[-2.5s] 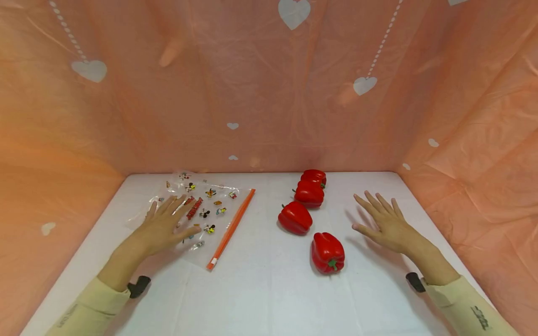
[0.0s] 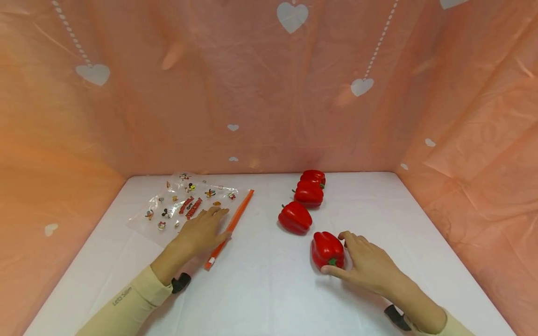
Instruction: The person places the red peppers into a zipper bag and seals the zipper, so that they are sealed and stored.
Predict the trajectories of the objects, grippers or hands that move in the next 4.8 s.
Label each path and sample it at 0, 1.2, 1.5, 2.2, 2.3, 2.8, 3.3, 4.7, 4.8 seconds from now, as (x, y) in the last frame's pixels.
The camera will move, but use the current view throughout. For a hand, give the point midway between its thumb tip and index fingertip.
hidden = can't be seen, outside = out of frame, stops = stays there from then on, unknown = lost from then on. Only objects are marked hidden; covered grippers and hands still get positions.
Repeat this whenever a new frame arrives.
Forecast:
red bell pepper: (327, 252) (321, 245) (316, 242) (291, 226) (286, 224) (265, 217) (249, 210) (241, 210) (241, 210)
left hand: (226, 223) (216, 229) (217, 228) (217, 225) (217, 225) (217, 223) (219, 225) (215, 212) (215, 211)
right hand: (328, 255) (323, 250) (319, 246) (297, 230) (292, 229) (271, 222) (254, 213) (246, 211) (246, 211)

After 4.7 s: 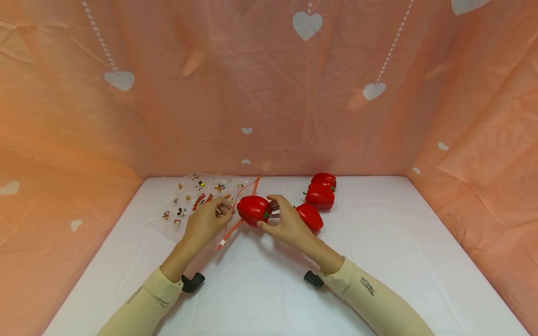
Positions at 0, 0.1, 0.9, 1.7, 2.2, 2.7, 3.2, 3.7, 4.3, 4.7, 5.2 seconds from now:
red bell pepper: (254, 210) (254, 210) (249, 209) (245, 209) (242, 209) (235, 216) stops
right hand: (259, 211) (259, 212) (255, 210) (247, 208) (244, 209) (246, 209) (263, 211) (284, 215) (307, 219) (312, 222) (313, 227)

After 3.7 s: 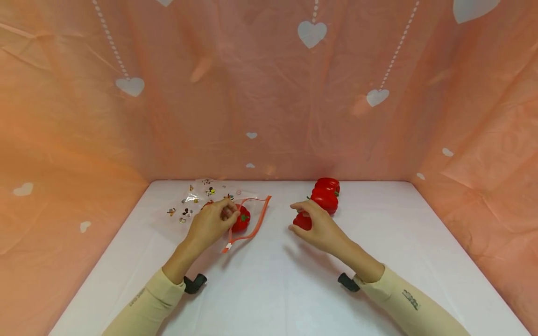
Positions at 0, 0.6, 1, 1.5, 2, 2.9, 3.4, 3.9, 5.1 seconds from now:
red bell pepper: (240, 218) (240, 218) (240, 218) (240, 218) (240, 218) (240, 218) (240, 218) (240, 218) (212, 212)
red bell pepper: (305, 221) (305, 221) (309, 223) (308, 224) (307, 225) (284, 224) (271, 223) (264, 223) (250, 220)
right hand: (288, 219) (311, 223) (315, 226) (317, 230) (314, 230) (291, 228) (276, 226) (269, 225) (256, 219)

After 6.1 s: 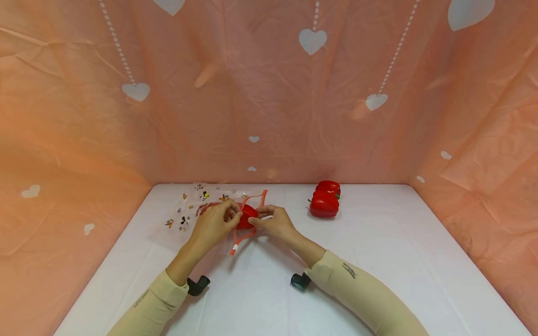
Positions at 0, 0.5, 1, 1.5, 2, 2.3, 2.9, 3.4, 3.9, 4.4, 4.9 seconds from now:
right hand: (249, 217) (246, 215) (245, 216) (248, 218) (262, 214) (274, 214) (299, 210) (316, 205) (326, 201) stops

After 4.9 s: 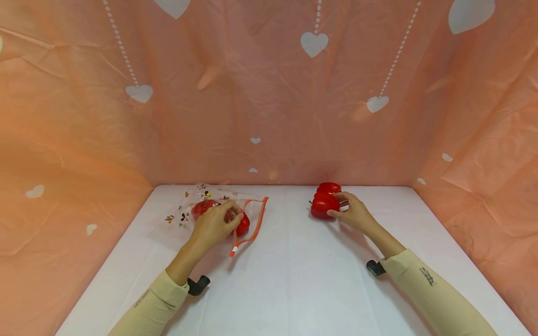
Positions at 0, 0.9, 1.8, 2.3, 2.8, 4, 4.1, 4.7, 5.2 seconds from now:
red bell pepper: (324, 206) (323, 208) (309, 213) (293, 215) (283, 220) (266, 225) (264, 225) (257, 224) (253, 224)
right hand: (328, 205) (329, 211) (313, 214) (298, 217) (287, 222) (269, 227) (268, 227) (262, 226) (256, 226)

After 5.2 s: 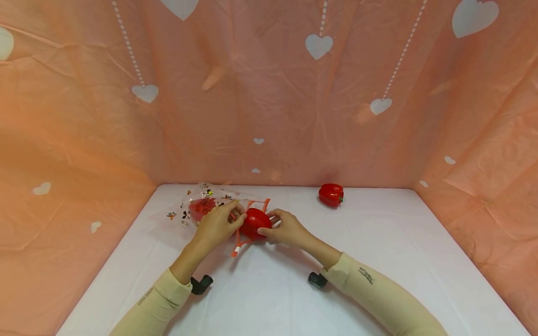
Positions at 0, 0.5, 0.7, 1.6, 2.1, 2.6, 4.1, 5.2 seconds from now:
red bell pepper: (203, 209) (200, 209) (199, 208) (198, 209) (198, 209) (198, 209) (195, 213) (190, 218)
red bell pepper: (256, 224) (253, 222) (251, 221) (254, 217) (256, 215) (255, 212) (248, 204) (243, 202)
right hand: (259, 225) (255, 224) (254, 223) (256, 220) (258, 217) (258, 214) (256, 210) (251, 209)

